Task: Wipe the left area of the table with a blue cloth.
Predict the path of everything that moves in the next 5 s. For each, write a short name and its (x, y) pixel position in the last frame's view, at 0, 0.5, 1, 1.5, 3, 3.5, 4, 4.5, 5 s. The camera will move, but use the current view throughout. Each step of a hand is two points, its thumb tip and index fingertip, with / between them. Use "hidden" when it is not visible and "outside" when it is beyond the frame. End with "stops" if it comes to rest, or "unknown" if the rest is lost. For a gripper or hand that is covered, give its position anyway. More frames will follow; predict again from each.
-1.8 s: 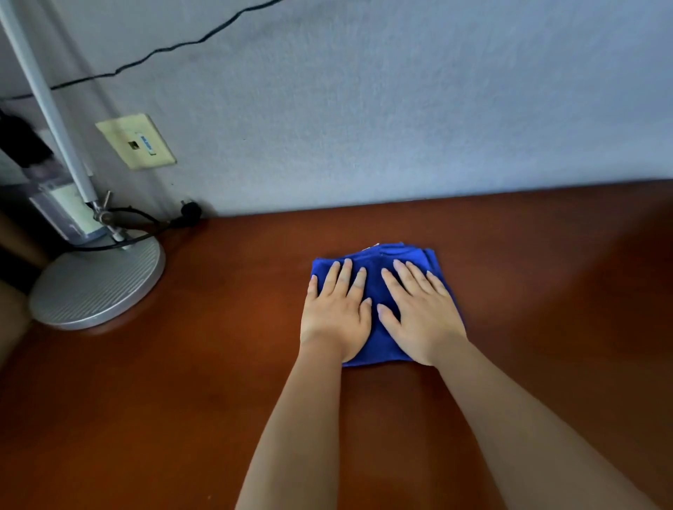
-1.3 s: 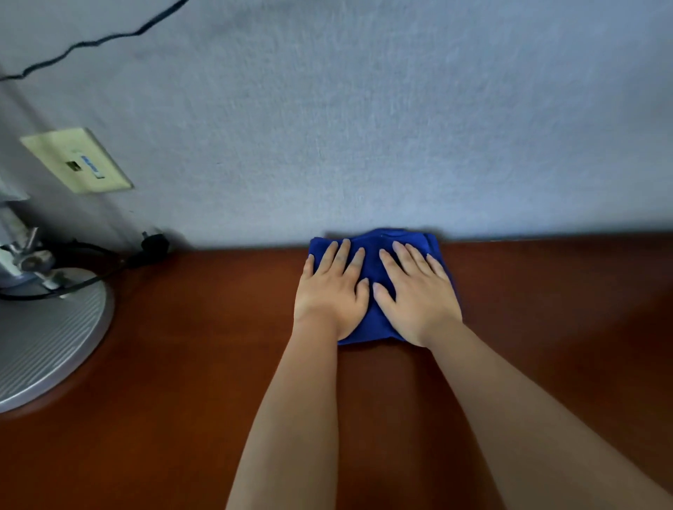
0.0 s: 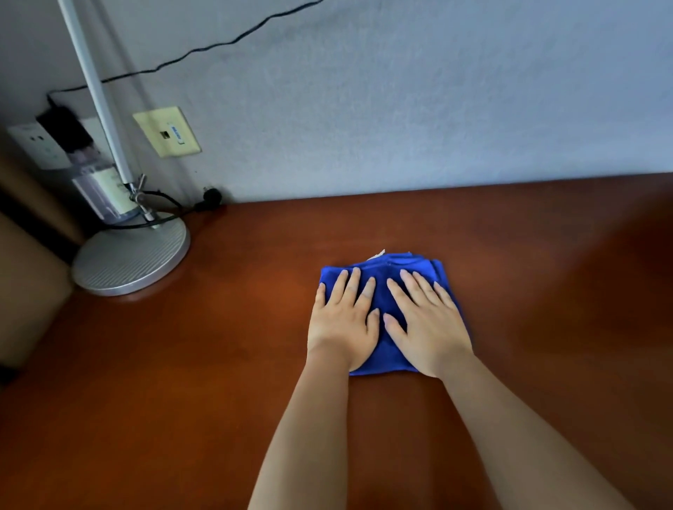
bright blue folded cloth: (384, 309) (376, 226) (374, 222) (386, 322) (382, 239) (373, 215) (387, 267) (398, 312) (384, 235)
left hand: (375, 301)/(370, 269) (368, 218)/(365, 197) (366, 216)/(362, 196) (377, 316)/(371, 282) (375, 231)/(371, 209) (367, 208)/(362, 189) (379, 262)/(372, 237) (387, 302)/(384, 271) (376, 228)/(373, 207)
right hand: (390, 310)/(389, 272) (375, 221)/(380, 199) (376, 219)/(378, 197) (389, 322)/(394, 284) (385, 231)/(385, 210) (375, 209)/(377, 189) (390, 265)/(392, 236) (414, 307)/(409, 267) (389, 227)/(390, 203)

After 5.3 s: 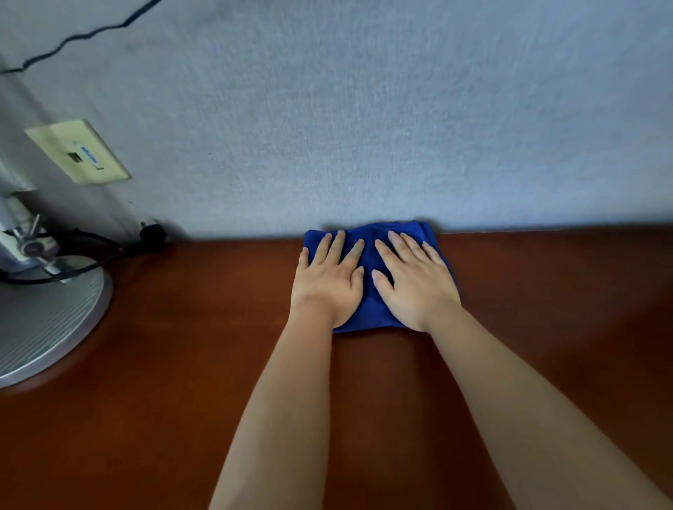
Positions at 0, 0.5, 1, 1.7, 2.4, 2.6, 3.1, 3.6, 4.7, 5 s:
bright blue folded cloth: (369, 274) (370, 328) (372, 322) (373, 292) (369, 269) (366, 280) (373, 409) (374, 321) outside outside
left hand: (359, 263)/(358, 233) (359, 320)/(356, 282) (362, 310)/(360, 271) (361, 283)/(360, 250) (358, 256)/(357, 227) (354, 271)/(351, 240) (359, 400)/(354, 345) (362, 309)/(361, 271) (385, 507)/(378, 427) outside
right hand: (374, 266)/(379, 232) (375, 326)/(381, 283) (375, 318)/(381, 274) (375, 289)/(383, 251) (372, 262)/(379, 229) (371, 273)/(376, 239) (378, 411)/(387, 350) (375, 319)/(383, 275) outside/(418, 441) outside

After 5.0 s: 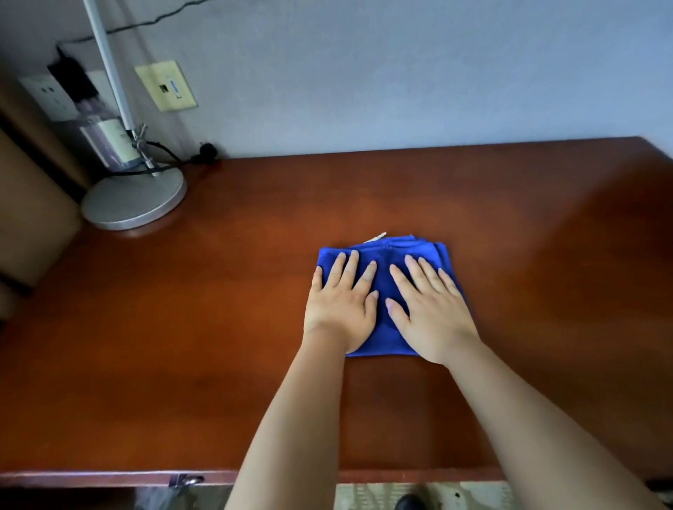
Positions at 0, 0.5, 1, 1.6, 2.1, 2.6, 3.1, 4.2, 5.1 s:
bright blue folded cloth: (384, 293) (383, 257) (377, 201) (371, 183) (376, 225) (371, 192) (364, 188) (365, 289) (356, 257)
left hand: (373, 285)/(370, 254) (373, 247)/(372, 221) (366, 189)/(364, 171) (361, 173)/(356, 157) (366, 214)/(361, 194) (361, 182)/(357, 164) (357, 181)/(351, 164) (354, 279)/(350, 247) (349, 253)/(342, 225)
right hand: (387, 291)/(394, 256) (385, 253)/(391, 223) (382, 188)/(391, 168) (376, 173)/(377, 155) (380, 217)/(386, 196) (372, 183)/(376, 161) (367, 181)/(369, 160) (366, 279)/(370, 245) (359, 251)/(361, 222)

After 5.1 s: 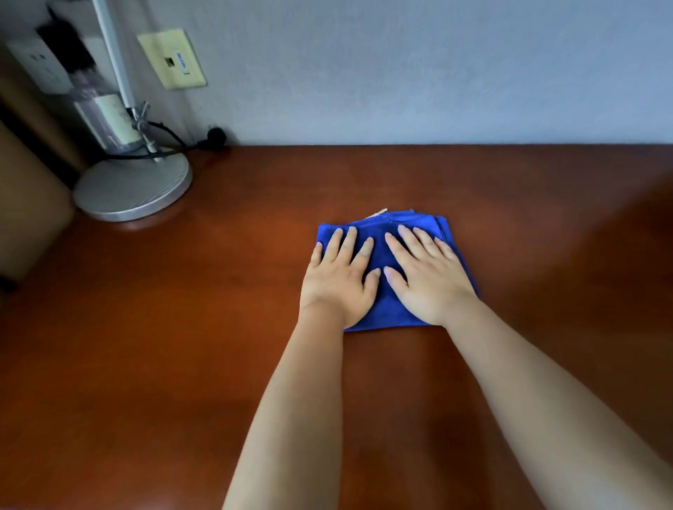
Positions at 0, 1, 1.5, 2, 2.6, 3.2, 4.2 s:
bright blue folded cloth: (383, 268) (357, 295) (351, 259) (363, 348) (421, 386) (411, 286) (493, 425)
left hand: (376, 264)/(368, 231) (347, 285)/(343, 248) (344, 255)/(335, 223) (351, 343)/(347, 298) (417, 371)/(409, 317) (404, 277)/(397, 242) (497, 438)/(467, 349)
right hand: (387, 263)/(389, 228) (357, 287)/(364, 247) (355, 253)/(359, 219) (367, 344)/(375, 294) (434, 393)/(433, 323) (415, 279)/(420, 240) (519, 431)/(497, 352)

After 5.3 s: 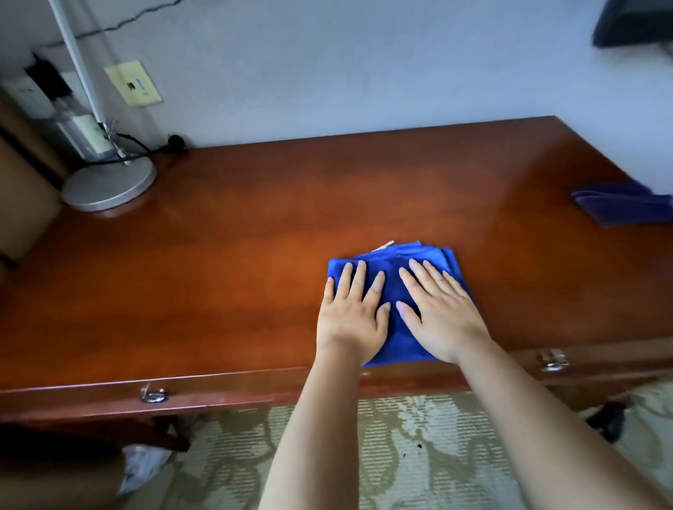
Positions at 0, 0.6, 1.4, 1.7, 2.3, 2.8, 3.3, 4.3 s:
bright blue folded cloth: (393, 302) (419, 274) (417, 236) (434, 278) (424, 245) (404, 184) (401, 181) (389, 164)
left hand: (388, 297)/(379, 265) (410, 267)/(406, 237) (413, 232)/(403, 209) (435, 271)/(416, 244) (417, 237)/(411, 211) (397, 177)/(392, 158) (396, 176)/(389, 159) (383, 157)/(378, 142)
right hand: (398, 297)/(402, 261) (429, 267)/(424, 236) (423, 231)/(423, 204) (448, 273)/(436, 241) (438, 236)/(427, 209) (407, 177)/(406, 155) (405, 173)/(403, 153) (392, 157)/(391, 139)

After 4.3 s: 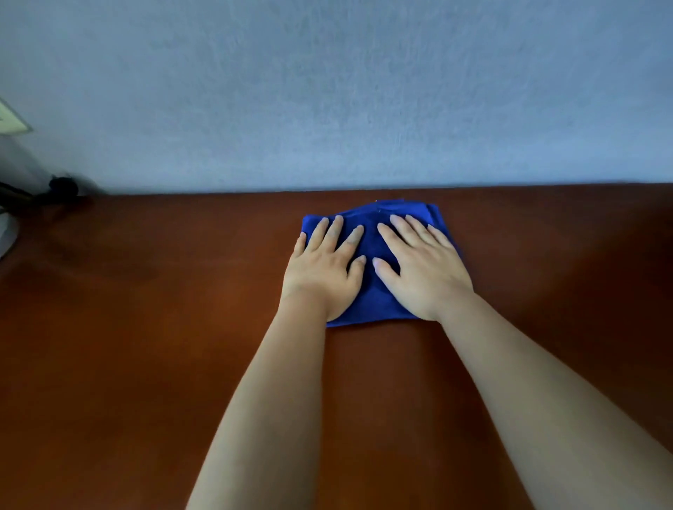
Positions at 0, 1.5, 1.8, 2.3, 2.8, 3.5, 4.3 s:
bright blue folded cloth: (371, 261) (343, 240) (337, 219) (362, 304) (454, 424) (464, 243) (504, 299)
left hand: (360, 250)/(358, 217) (331, 231)/(329, 202) (326, 209)/(323, 183) (352, 299)/(344, 260) (434, 411)/(428, 350) (452, 232)/(452, 201) (494, 292)/(484, 251)
right hand: (375, 254)/(380, 215) (347, 231)/(349, 197) (340, 209)/(342, 179) (367, 300)/(370, 254) (467, 431)/(478, 352) (473, 236)/(482, 199) (516, 295)/(522, 248)

